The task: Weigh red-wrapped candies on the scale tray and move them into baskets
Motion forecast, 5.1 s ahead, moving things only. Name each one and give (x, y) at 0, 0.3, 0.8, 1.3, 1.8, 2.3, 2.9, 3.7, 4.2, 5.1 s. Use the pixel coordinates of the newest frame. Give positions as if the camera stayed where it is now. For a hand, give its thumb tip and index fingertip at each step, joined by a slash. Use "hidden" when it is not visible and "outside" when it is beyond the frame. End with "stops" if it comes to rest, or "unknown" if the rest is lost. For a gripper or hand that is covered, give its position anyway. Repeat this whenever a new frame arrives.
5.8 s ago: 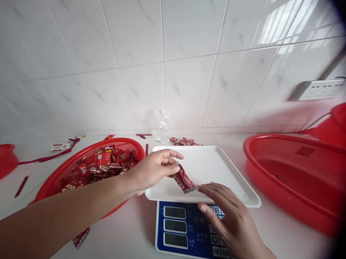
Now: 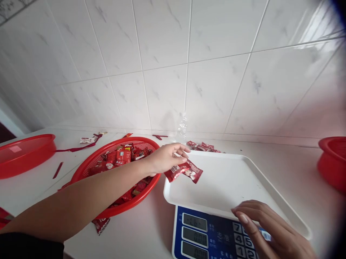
square dark red candy packet: (192, 172) (227, 179) stops
red candy packet with white label: (174, 172) (189, 173) (215, 175) (205, 175) stops
dark red candy packet with cream logo: hidden hidden hidden hidden hidden hidden (143, 154) (236, 195) (201, 184) (201, 184)
left hand: (185, 159)/(189, 153) (207, 179)/(208, 166) (236, 206)/(236, 182) (147, 173)/(150, 160) (144, 169)/(144, 162) (144, 157)/(144, 156) (153, 158)/(151, 158) (213, 188)/(205, 171) (144, 160)/(143, 155) (138, 163)/(134, 162)
right hand: (241, 218)/(235, 218) (241, 212)/(236, 216) (231, 215)/(227, 187) unknown

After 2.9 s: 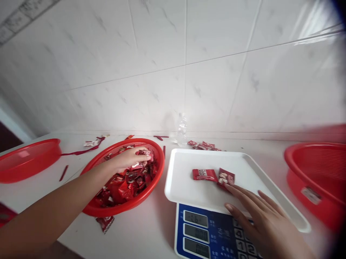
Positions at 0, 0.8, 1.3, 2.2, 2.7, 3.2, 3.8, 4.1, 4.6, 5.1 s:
dark red candy packet with cream logo: (142, 154) (229, 190) (197, 180) stops
shiny dark red candy packet: hidden hidden hidden (132, 168) (145, 154) (212, 194) (220, 187) stops
left hand: (152, 158)/(150, 158) (210, 185)/(203, 169) (144, 160)/(143, 156) (138, 163)/(134, 163) (146, 153)/(144, 153) (210, 183)/(214, 172) (230, 200)/(229, 177) (173, 160)/(175, 153) (127, 192)/(139, 186) (129, 169)/(130, 169)
right hand: (227, 205)/(222, 183) (234, 198)/(224, 186) (224, 206)/(218, 186) (224, 209)/(218, 187) (224, 206)/(219, 187) (230, 201)/(223, 184) (233, 199)/(227, 184) (231, 205)/(225, 188) (227, 209)/(220, 187) (229, 210)/(222, 188)

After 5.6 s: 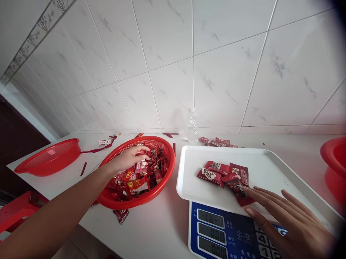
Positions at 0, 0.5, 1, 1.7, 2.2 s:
small bright red candy packet: hidden hidden hidden (142, 164) (158, 156)
left hand: (146, 156)/(149, 152) (152, 189)/(158, 171) (142, 163)/(147, 157) (146, 165)/(140, 166) (161, 159)/(161, 155)
right hand: (251, 213)/(242, 189) (248, 213)/(240, 189) (248, 213)/(241, 189) (248, 213)/(241, 189) (249, 206)/(239, 190)

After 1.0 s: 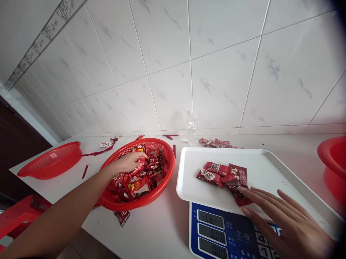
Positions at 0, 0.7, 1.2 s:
small bright red candy packet: hidden (143, 166) (158, 158)
left hand: (143, 165)/(148, 159) (146, 167)/(141, 168) (161, 160)/(161, 156)

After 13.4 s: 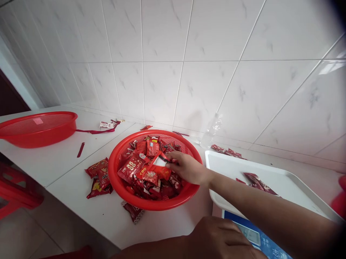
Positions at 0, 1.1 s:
red snack packet with yellow lettering: (161, 160) (280, 189)
right hand: (167, 164)/(168, 166) (339, 229)/(318, 213)

